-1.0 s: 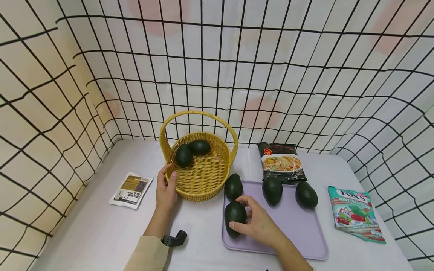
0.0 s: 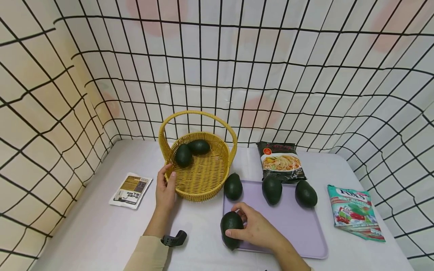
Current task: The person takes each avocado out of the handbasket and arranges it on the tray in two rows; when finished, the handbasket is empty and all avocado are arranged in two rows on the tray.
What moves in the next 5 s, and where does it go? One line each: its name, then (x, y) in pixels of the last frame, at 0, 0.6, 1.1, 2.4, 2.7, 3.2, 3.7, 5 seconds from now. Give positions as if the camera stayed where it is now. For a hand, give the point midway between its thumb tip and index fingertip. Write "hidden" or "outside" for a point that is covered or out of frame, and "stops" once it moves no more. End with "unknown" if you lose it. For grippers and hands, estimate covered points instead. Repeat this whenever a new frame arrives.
right hand: (232, 219) (234, 219) (233, 220) (236, 216) (239, 208) (222, 186) (198, 164) (188, 152)

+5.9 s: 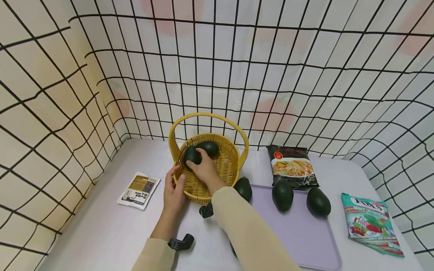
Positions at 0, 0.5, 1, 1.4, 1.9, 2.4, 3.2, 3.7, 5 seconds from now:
dark green avocado: (192, 157) (192, 156) (191, 150) (189, 146) (204, 154) (235, 168) (274, 191) (286, 208) (288, 245)
right hand: (195, 154) (195, 154) (194, 148) (193, 144) (207, 153) (238, 165) (279, 186) (288, 199) (288, 235)

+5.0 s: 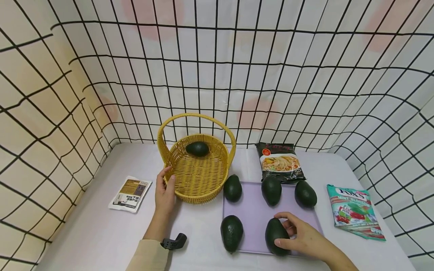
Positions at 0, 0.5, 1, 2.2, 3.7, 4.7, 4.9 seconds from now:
right hand: (277, 227) (278, 227) (279, 225) (244, 183) (198, 146) (197, 151) (196, 152)

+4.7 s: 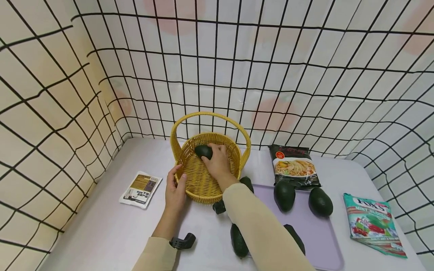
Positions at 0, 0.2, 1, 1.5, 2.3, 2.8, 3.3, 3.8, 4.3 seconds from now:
dark green avocado: (204, 152) (204, 153) (202, 151) (201, 148) (206, 158) (235, 175) (271, 188) (307, 206) (323, 227)
right hand: (208, 150) (208, 151) (206, 150) (203, 147) (204, 155) (231, 172) (265, 182) (301, 195) (318, 214)

